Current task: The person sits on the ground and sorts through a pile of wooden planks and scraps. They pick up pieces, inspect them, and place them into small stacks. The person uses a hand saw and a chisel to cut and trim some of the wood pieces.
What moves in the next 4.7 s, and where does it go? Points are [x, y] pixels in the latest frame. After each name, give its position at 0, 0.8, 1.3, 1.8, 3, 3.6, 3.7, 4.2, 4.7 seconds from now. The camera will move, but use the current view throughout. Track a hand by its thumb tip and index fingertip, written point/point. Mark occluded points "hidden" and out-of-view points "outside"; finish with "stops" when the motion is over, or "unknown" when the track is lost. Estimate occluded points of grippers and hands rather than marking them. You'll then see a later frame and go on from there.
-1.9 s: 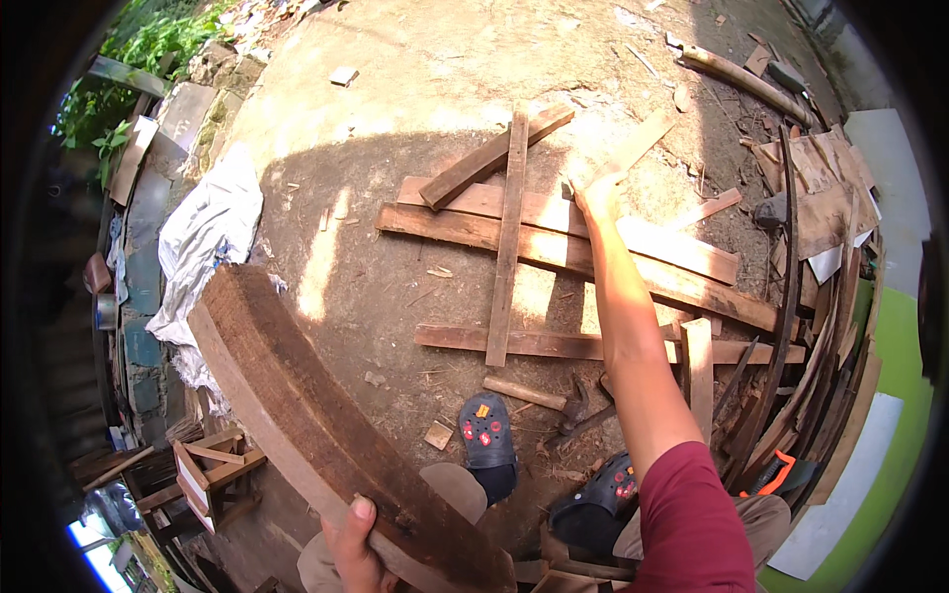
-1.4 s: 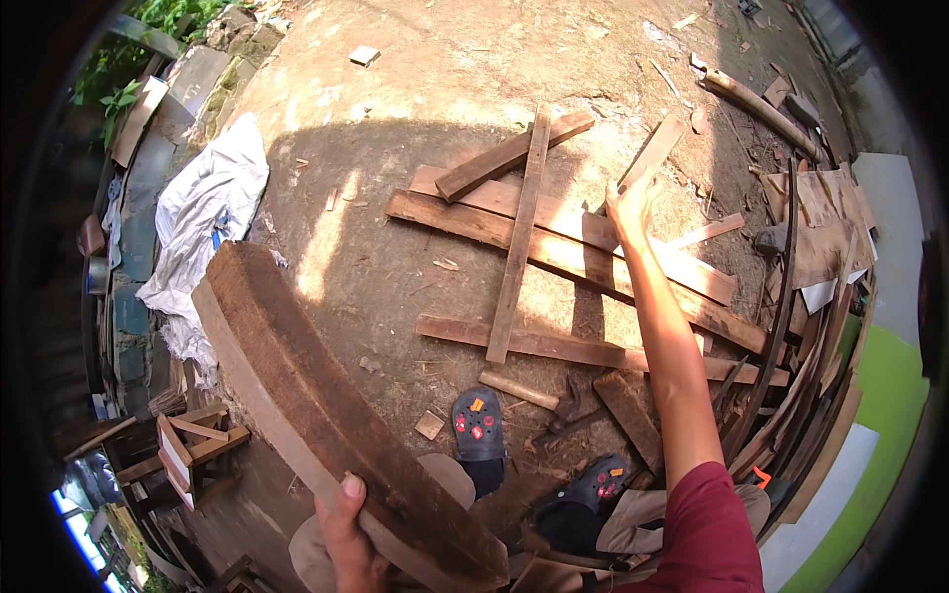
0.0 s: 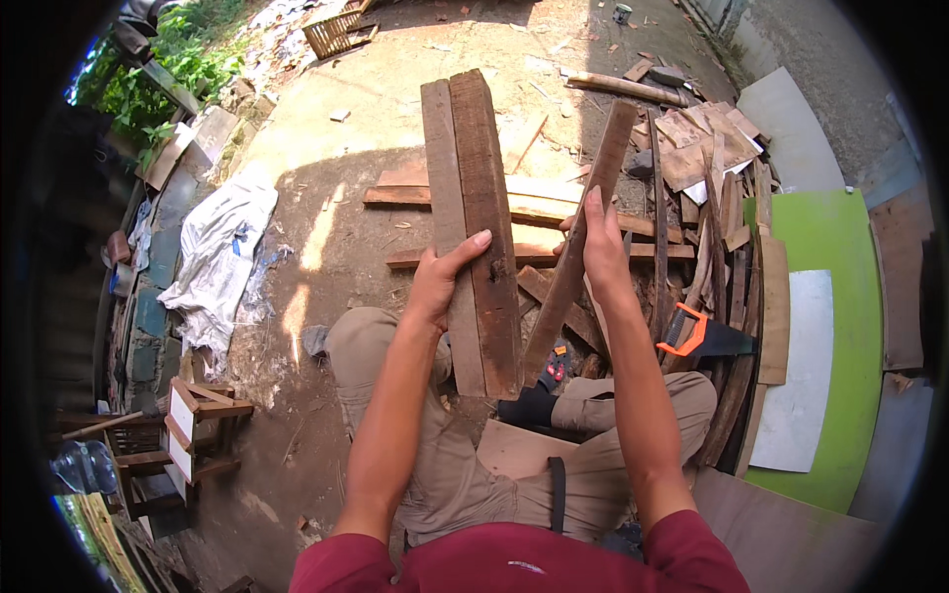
grey-brown wooden block: [451, 237] [543, 308] [528, 299] [533, 292] [531, 314] [542, 327] [542, 329] [541, 323] [542, 316]
dark wooden block with a knot: [486, 234] [580, 312] [564, 299] [571, 294] [567, 309] [577, 322] [577, 324] [575, 320] [575, 315]
narrow brown wooden block: [581, 237] [610, 315] [597, 299] [601, 296] [600, 300] [611, 309] stops
left hand: [484, 234]/[483, 232] [587, 320]/[563, 287] [571, 302]/[554, 275] [577, 313]/[548, 274] [569, 293]/[571, 290] [575, 290]/[585, 297] [575, 290]/[584, 297] [575, 294]/[581, 298] [578, 299]/[572, 291]
right hand: [599, 189]/[576, 205] [640, 248]/[609, 252] [620, 222]/[592, 226] [628, 235]/[603, 228] [604, 223]/[591, 228] [604, 233]/[588, 243] [603, 234]/[590, 245] [585, 244]/[585, 256] [589, 250]/[589, 251]

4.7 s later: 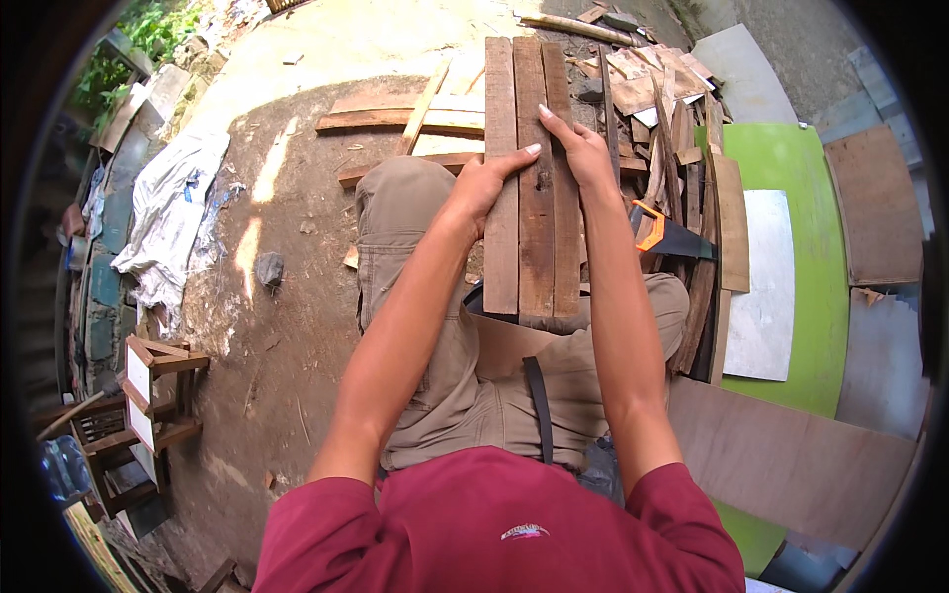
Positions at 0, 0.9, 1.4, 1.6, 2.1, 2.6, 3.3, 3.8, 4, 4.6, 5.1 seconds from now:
grey-brown wooden block: [501, 178] [498, 161] [498, 173] [499, 168] [412, 185] [348, 188] [354, 189] [398, 171] [397, 169] [385, 171] [389, 177]
dark wooden block with a knot: [534, 178] [533, 161] [531, 172] [532, 169] [450, 161] [386, 158] [385, 166] [427, 150] [428, 149] [418, 153] [413, 167]
narrow brown wooden block: [564, 181] [564, 159] [560, 174] [565, 175] [607, 184] [549, 176] [504, 197] [510, 181] [537, 159] [543, 174] [546, 174]
pale flat wooden slat: hidden hidden hidden hidden [550, 184] [550, 184] [550, 184] [550, 184] [550, 184] [532, 185] [522, 186]
left hand: [536, 151]/[529, 159] [537, 149]/[520, 147] [534, 154]/[522, 156] [529, 145]/[528, 154] [416, 113]/[441, 117] [341, 133]/[372, 126] [349, 148]/[372, 145] [401, 126]/[417, 131] [401, 124]/[416, 128] [406, 136]/[416, 144] [418, 160]/[395, 169]
right hand: [543, 113]/[542, 125] [555, 98]/[555, 106] [545, 108]/[549, 120] [553, 120]/[554, 126] [594, 153]/[617, 147] [542, 186]/[564, 163] [524, 247]/[531, 224] [533, 228]/[541, 214] [547, 215]/[556, 201] [551, 241]/[566, 218] [546, 236]/[564, 220]

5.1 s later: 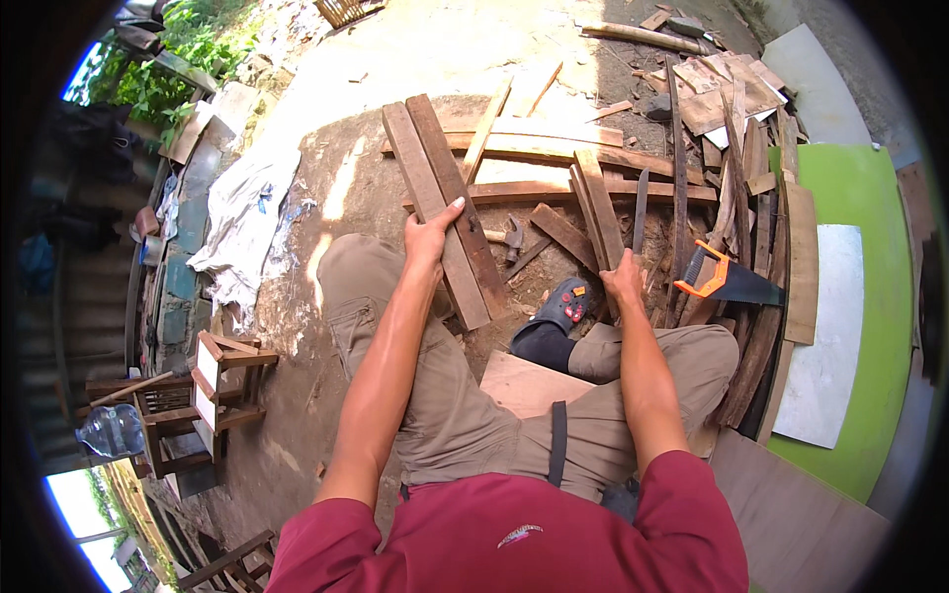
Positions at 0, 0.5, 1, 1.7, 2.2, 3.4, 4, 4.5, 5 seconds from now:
grey-brown wooden block: [434, 218] [395, 286] [400, 280] [415, 263] [433, 243] [393, 261] [434, 259] [409, 240] [441, 247]
dark wooden block with a knot: [458, 208] [418, 267] [427, 261] [430, 260] [450, 243] [433, 220] [480, 218] [515, 202] [559, 199]
narrow brown wooden block: [601, 211] [528, 246] [522, 274] [546, 265] [546, 265] [589, 235] [565, 250] stops
pale flat wooden slat: [584, 215] [548, 260] [569, 260] stops
left hand: [460, 203]/[443, 207] [412, 262]/[411, 269] [415, 260]/[415, 266] [436, 254]/[421, 255] [451, 234]/[443, 235] [404, 224]/[414, 225] [460, 244]/[464, 238] [441, 227]/[441, 219] [462, 250]/[461, 239]
right hand: [606, 271]/[626, 253] [589, 273]/[582, 250] [586, 271]/[576, 254] [614, 292]/[632, 274] [618, 288]/[627, 281] [661, 249]/[657, 208] [463, 309]/[472, 273] [574, 262]/[578, 209] [522, 280]/[536, 240]

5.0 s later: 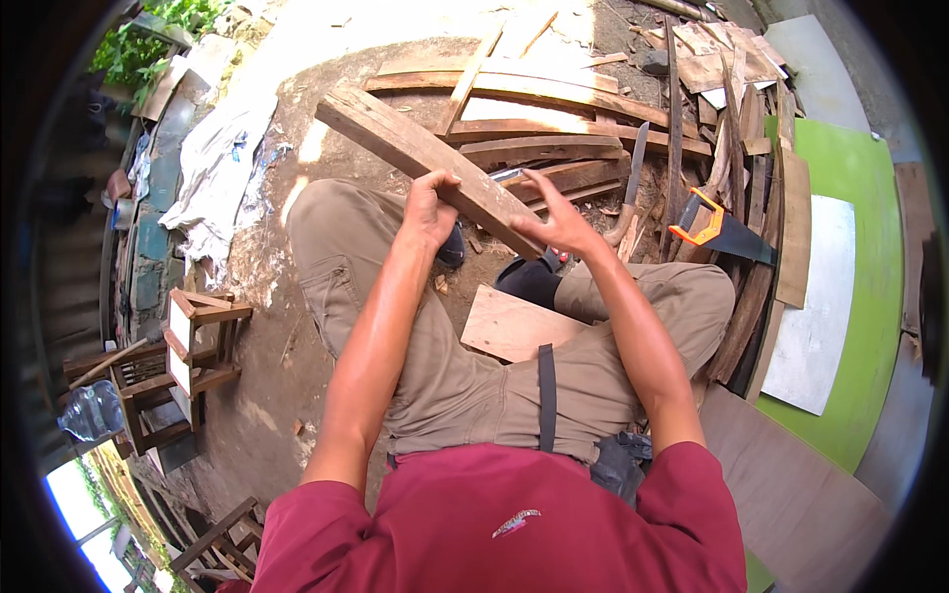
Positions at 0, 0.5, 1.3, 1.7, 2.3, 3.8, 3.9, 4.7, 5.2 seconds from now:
grey-brown wooden block: [433, 168] [524, 164] [528, 129] stops
hand saw with orange handle: [719, 228] [719, 228] [719, 228] [721, 228] [788, 266] [729, 370] stops
left hand: [453, 176]/[451, 165] [461, 161]/[448, 157] [574, 118]/[558, 106] [685, 176]/[668, 137] [750, 247]/[748, 206] [679, 236]/[685, 192] [680, 241]/[687, 197] [704, 251]/[709, 203] [688, 194]/[666, 165]
right hand: [517, 209]/[531, 172] [580, 184]/[599, 161] [654, 158]/[657, 169] [653, 201]/[684, 210] [740, 287]/[762, 292] [674, 308]/[686, 315] [681, 311]/[692, 316] [703, 283]/[721, 285] [725, 234]/[747, 231]

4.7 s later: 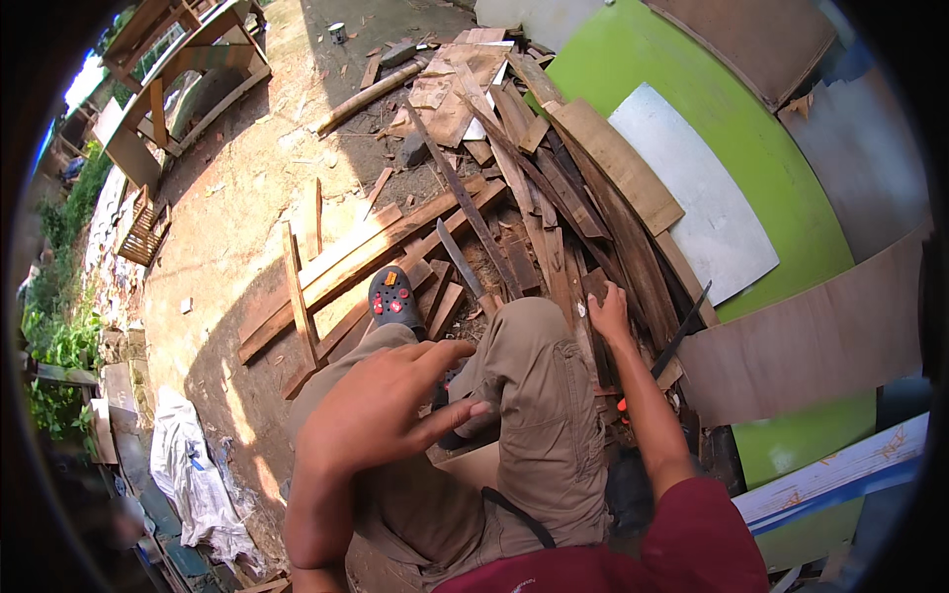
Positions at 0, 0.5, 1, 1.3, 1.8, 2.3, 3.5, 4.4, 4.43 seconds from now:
short flat brown wood scrap: [598, 296] hidden hidden hidden hidden [550, 280] [550, 280] hidden hidden
short square wooden stick: [571, 190] [571, 190] [559, 184] [560, 182] [588, 225] [556, 196] [579, 215] [569, 247] [569, 247]
left hand: [479, 410]/[466, 350] [455, 343]/[436, 315] [466, 336]/[447, 308] [451, 332]/[435, 307] [452, 330]/[438, 303] [452, 336]/[441, 300] [384, 347]/[391, 312] [329, 285]/[331, 280] [328, 286]/[331, 281]
right hand: [589, 294]/[605, 278] [574, 234]/[588, 211] [576, 231]/[594, 217] [578, 226]/[595, 219] [618, 262]/[633, 251] [549, 210]/[570, 189] [588, 227]/[619, 207] [541, 152]/[543, 138] [543, 154]/[543, 140]

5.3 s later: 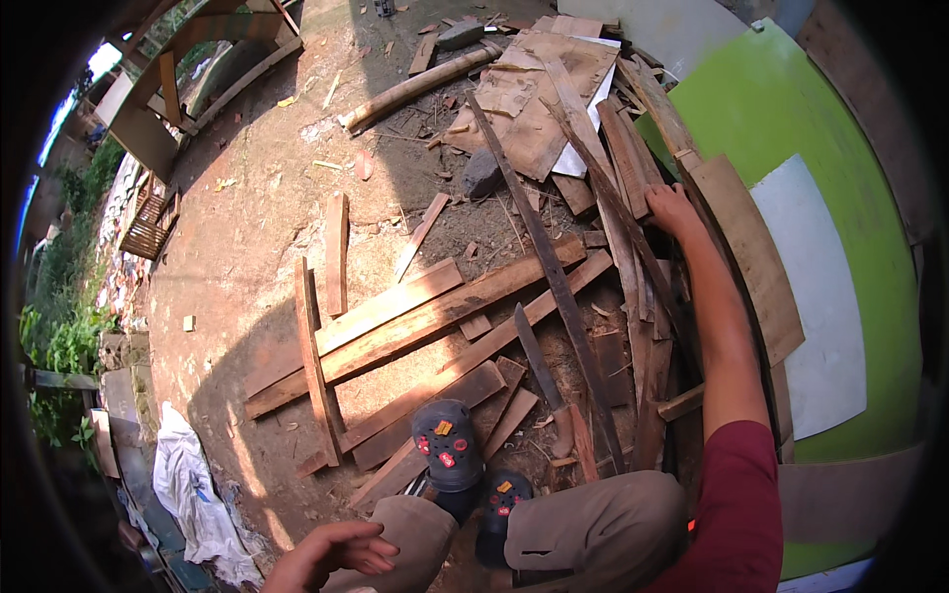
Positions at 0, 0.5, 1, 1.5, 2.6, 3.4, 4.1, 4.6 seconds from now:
short reddish-brown wooden block: [624, 157] [595, 137] [536, 152] stops
long dark wooden beam: [647, 156] [647, 156] [645, 172] [640, 163] [664, 139] [616, 478] [604, 452] [599, 505]
left hand: [377, 592]/[375, 526] [383, 590]/[382, 526] [352, 571]/[357, 517] [324, 570]/[336, 517] outside/[352, 572] [433, 525]/[406, 486] [591, 464]/[558, 437] [558, 545]/[544, 530]
right hand: [648, 218]/[644, 187] [586, 181]/[583, 151] [645, 203]/[666, 184] [647, 191]/[652, 187] [685, 135]/[705, 127] [597, 526]/[605, 505] [551, 523]/[549, 501] [655, 427]/[659, 396]

